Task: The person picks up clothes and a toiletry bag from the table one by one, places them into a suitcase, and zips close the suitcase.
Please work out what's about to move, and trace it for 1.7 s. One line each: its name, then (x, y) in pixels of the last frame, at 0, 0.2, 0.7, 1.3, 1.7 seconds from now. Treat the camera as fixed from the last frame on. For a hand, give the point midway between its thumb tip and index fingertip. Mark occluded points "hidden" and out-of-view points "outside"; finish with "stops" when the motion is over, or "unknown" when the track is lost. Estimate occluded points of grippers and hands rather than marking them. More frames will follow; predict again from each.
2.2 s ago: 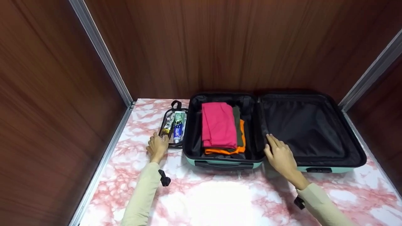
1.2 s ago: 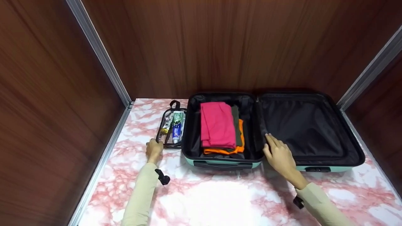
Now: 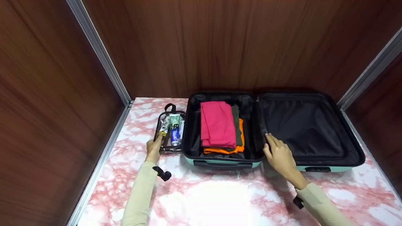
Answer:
clear toiletry bag with black trim: (170, 131) (170, 132) (169, 131) (165, 127) (163, 120)
left hand: (164, 135) (162, 133) (163, 131) (158, 126) (154, 120)

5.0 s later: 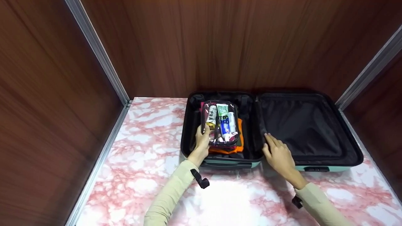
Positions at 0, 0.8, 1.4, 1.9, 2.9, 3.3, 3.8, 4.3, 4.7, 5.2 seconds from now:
left hand: (210, 122) (231, 124) (234, 130) (231, 129) (194, 125) (190, 124) (191, 125) stops
right hand: (268, 137) (268, 137) (268, 136) (268, 137) (289, 144) (312, 142) (335, 147) (347, 159) (345, 161) (349, 157)

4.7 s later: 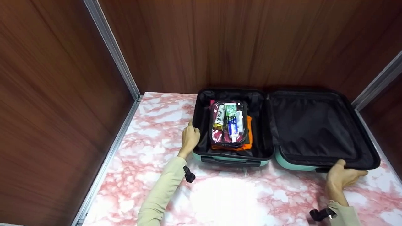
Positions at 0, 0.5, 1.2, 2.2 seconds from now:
mint green hard-shell suitcase: (277, 129) (277, 128) (279, 123) (272, 112)
right hand: (360, 164) (364, 160) (377, 137) (321, 115)

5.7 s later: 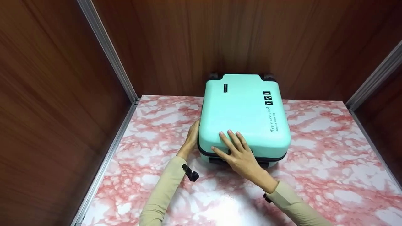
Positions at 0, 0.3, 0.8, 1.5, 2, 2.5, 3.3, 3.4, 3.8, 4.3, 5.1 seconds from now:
left hand: (205, 117) (206, 112) (212, 111) (211, 111) (211, 111) (211, 111) (214, 107) (217, 108) (230, 118) (253, 136) unknown
right hand: (223, 147) (223, 147) (236, 142) (293, 129) (294, 132) (289, 137) (291, 140) (291, 140) (291, 141) (291, 142) (292, 146)

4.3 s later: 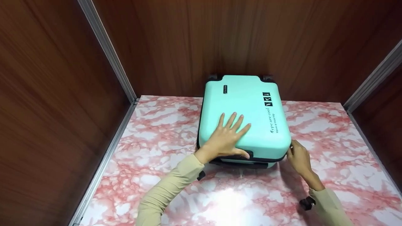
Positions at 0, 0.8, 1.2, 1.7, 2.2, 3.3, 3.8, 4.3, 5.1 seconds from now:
right hand: (290, 143) (291, 147) (292, 149) (293, 160) (286, 162) (290, 168) (286, 168) (281, 167) (284, 169)

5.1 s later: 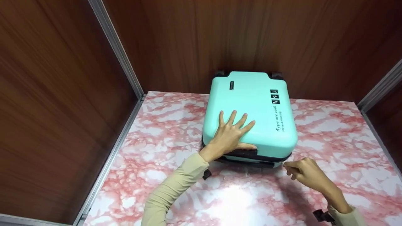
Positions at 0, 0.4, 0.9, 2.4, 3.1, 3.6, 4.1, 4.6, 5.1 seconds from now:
left hand: (258, 133) (258, 132) (257, 131) (274, 134) (280, 135) (268, 132) (252, 139) (247, 160) (251, 164)
right hand: (290, 168) (283, 165) (279, 164) (281, 169) (256, 165) (260, 167) stops

